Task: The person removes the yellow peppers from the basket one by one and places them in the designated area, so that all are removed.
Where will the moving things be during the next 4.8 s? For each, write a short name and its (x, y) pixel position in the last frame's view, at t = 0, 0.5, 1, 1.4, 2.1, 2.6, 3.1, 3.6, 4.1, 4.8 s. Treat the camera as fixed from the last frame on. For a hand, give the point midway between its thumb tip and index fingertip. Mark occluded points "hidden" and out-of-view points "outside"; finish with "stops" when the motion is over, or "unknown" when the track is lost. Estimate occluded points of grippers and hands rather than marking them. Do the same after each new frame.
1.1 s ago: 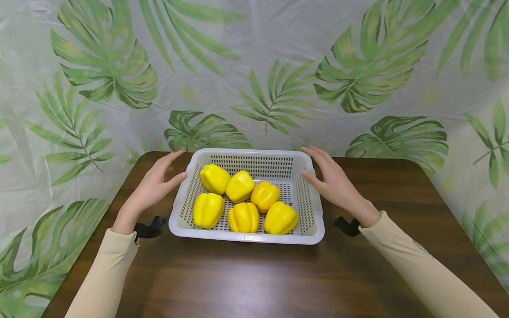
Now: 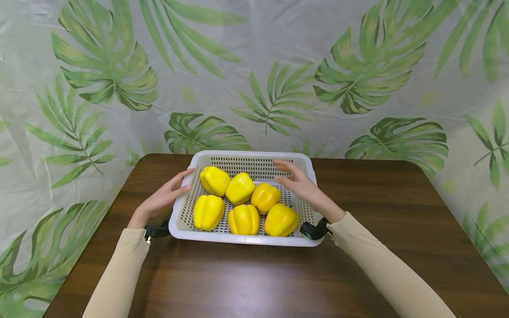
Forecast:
yellow bell pepper: (265, 199) (265, 199) (265, 199) (263, 197) (263, 197) (264, 196) (264, 195) (266, 189) (270, 186) (283, 180)
right hand: (278, 169) (272, 176) (270, 185) (267, 188) (267, 190) (268, 188) (268, 186) (269, 180) (275, 175) (289, 171)

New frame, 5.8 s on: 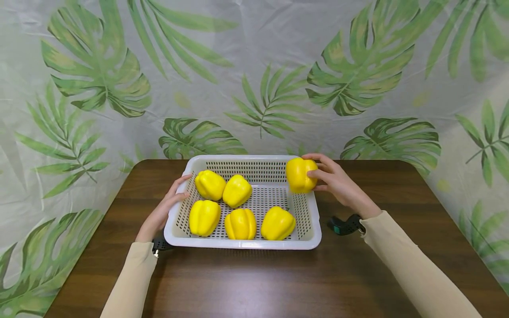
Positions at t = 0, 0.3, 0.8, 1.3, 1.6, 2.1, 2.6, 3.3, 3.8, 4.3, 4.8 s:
yellow bell pepper: (301, 176) (310, 173) (322, 173) (328, 176) (328, 180) (326, 185) (327, 189) stops
right hand: (308, 165) (316, 162) (330, 161) (335, 164) (336, 168) (334, 174) (334, 179) (335, 179) (340, 173) (336, 167) (318, 161)

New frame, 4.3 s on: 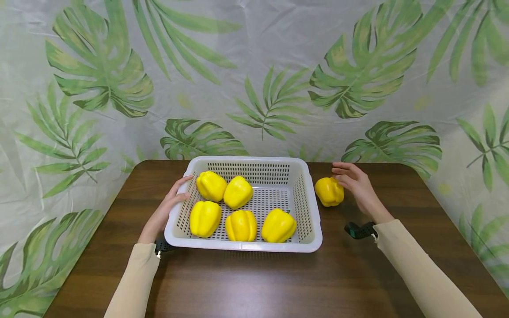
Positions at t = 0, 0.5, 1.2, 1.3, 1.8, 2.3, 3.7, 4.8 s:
right hand: (337, 169) (320, 163) (286, 167) (281, 168) (265, 174) (252, 182) (245, 185) (244, 182)

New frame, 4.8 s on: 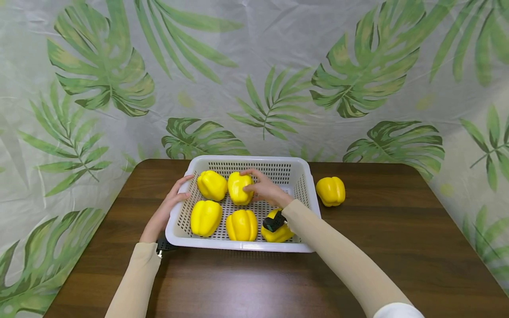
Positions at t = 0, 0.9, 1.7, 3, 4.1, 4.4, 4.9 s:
yellow bell pepper: (241, 188) (250, 182) (274, 179) hidden (339, 178) (346, 180) (355, 183)
right hand: (245, 181) (257, 175) (282, 171) unknown

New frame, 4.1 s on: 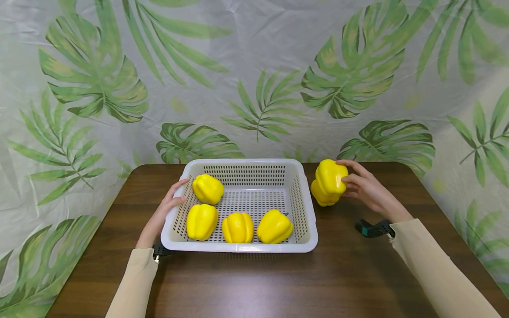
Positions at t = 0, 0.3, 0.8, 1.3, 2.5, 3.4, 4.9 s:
yellow bell pepper: (332, 178) (338, 179) (348, 182) (355, 186) (351, 191) stops
right hand: (341, 169) (347, 171) (356, 174) (362, 177) (358, 183) (369, 178) (329, 176)

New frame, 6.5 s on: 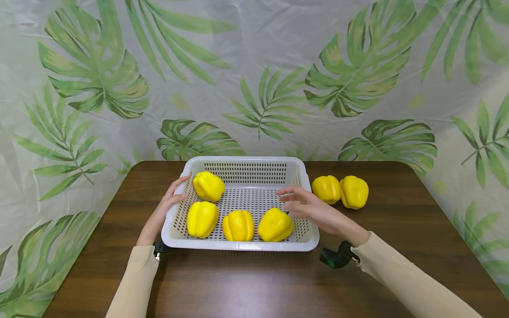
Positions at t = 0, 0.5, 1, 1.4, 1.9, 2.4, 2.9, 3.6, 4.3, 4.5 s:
yellow bell pepper: (275, 225) (275, 225) (272, 225) (273, 224) (270, 224) (269, 223) (267, 222) (269, 213) (276, 207) (280, 204)
right hand: (284, 200) (278, 206) (275, 210) (273, 215) (270, 216) (269, 215) (269, 212) (273, 202) (282, 195) (286, 193)

